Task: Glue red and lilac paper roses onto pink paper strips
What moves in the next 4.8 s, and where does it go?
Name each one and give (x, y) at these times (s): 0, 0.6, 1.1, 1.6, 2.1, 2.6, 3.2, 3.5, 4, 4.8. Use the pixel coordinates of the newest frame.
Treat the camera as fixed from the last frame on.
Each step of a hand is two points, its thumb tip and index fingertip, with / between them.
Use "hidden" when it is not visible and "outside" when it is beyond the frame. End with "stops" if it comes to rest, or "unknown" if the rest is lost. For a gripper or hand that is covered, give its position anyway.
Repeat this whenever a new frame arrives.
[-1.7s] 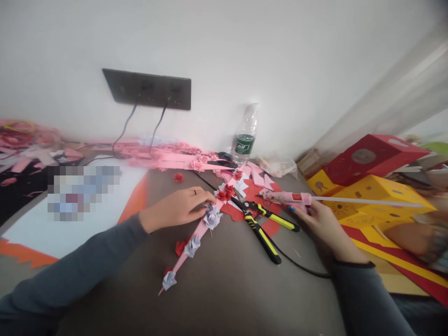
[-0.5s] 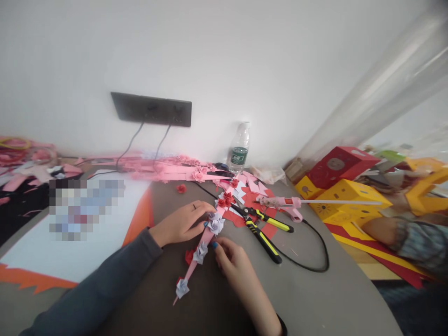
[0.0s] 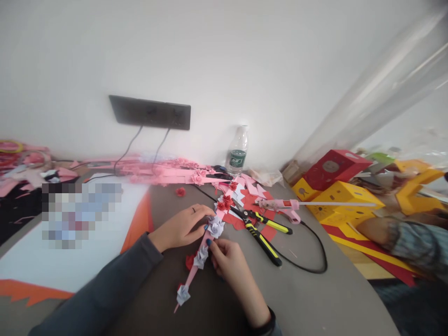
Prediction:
pink paper strip with red and lilac roses: (214, 228) (216, 224) (212, 214) (206, 210) (206, 213) stops
left hand: (201, 227)/(215, 218) (201, 226)/(215, 216) (200, 215)/(208, 208) (194, 204)/(198, 195) (195, 200)/(195, 195) (199, 205)/(202, 207) stops
right hand: (203, 238)/(210, 255) (208, 233)/(214, 250) (206, 228)/(214, 242) (203, 224)/(212, 236) (204, 229)/(210, 241) stops

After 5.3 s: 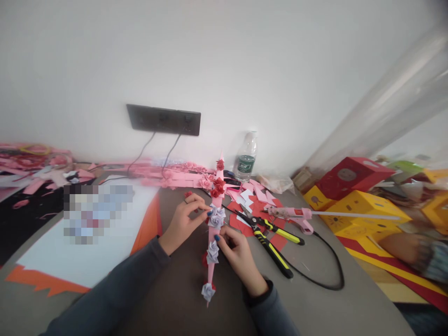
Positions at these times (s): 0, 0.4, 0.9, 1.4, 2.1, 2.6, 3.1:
pink paper strip with red and lilac roses: (216, 218) (216, 218) (216, 218) (220, 213) (230, 210) (207, 186) (172, 216)
left hand: (208, 210)/(210, 213) (208, 210)/(210, 213) (208, 210)/(210, 213) (206, 208)/(207, 198) (223, 227)/(219, 227) (187, 206)/(187, 208) (138, 220)/(139, 223)
right hand: (214, 234)/(219, 245) (214, 234)/(218, 245) (214, 234)/(218, 245) (220, 229)/(221, 240) (226, 227)/(225, 235) (230, 226)/(221, 229) (247, 221)/(232, 227)

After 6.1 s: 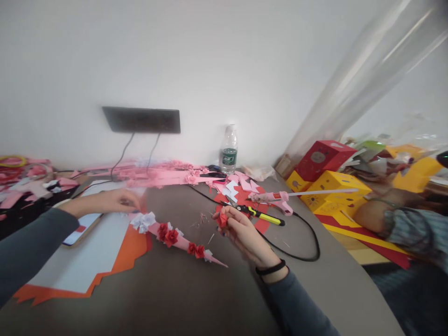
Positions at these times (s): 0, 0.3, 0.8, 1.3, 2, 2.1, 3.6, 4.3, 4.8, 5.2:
pink paper strip with red and lilac roses: hidden (148, 236) (148, 235) (158, 209) (153, 212) (153, 212) (153, 212) (144, 199) (142, 209) (142, 208)
pink hot glue gun: (274, 198) (274, 198) (274, 198) (274, 198) (274, 198) (274, 198) hidden (261, 195) (252, 207) (250, 208)
red paper rose: (222, 219) (217, 227) (219, 226) (246, 219) (214, 240) (215, 245) (196, 210) (187, 197) (191, 209) (191, 209)
right hand: (221, 222)/(222, 217) (217, 231)/(216, 225) (221, 229)/(217, 220) (244, 221)/(246, 213) (220, 237)/(218, 232) (220, 241)/(219, 235) unknown

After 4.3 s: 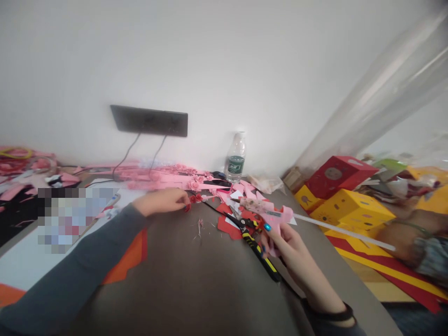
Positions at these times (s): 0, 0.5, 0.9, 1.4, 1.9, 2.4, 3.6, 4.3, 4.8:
pink paper strip with red and lilac roses: (143, 203) (140, 215) (141, 215) (140, 215) (140, 215) (141, 226) (145, 232) (162, 223) (171, 232)
pink hot glue gun: (272, 213) (259, 224) (257, 224) (256, 225) (256, 225) (301, 210) (279, 210) stops
red paper rose: (188, 205) (192, 220) (192, 221) (192, 222) (192, 222) (190, 226) (194, 242) (191, 223) (227, 222)
left hand: (183, 206)/(186, 208) (186, 218)/(189, 222) (186, 219)/(189, 224) (187, 220)/(189, 224) (187, 220)/(189, 224) (184, 223)/(187, 226) (188, 237)/(192, 244) (188, 219)/(189, 222) (226, 215)/(225, 221)
right hand: (267, 223)/(272, 241) (251, 234)/(265, 257) (250, 236)/(265, 258) (248, 236)/(265, 258) (250, 237)/(269, 258) (286, 221)/(296, 240) (275, 238)/(269, 239) (238, 228)/(237, 235) (238, 229)/(239, 238)

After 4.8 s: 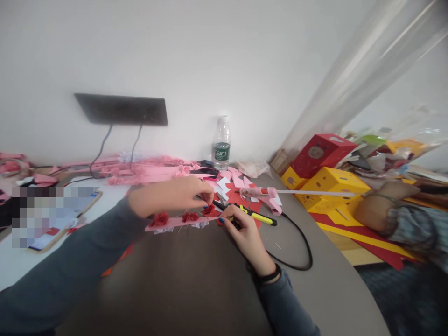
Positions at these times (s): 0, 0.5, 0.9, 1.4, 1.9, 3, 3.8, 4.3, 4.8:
pink paper strip with red and lilac roses: (148, 225) (154, 229) (133, 226) (134, 224) stops
red paper rose: (209, 209) (213, 214) (212, 218) (208, 220) (213, 220) (213, 223) stops
left hand: (207, 203)/(207, 209) (208, 209)/(206, 216) (210, 214)/(207, 222) (202, 215)/(205, 222) (205, 216)/(206, 222) (205, 219)/(207, 224) (205, 222)/(206, 223) stops

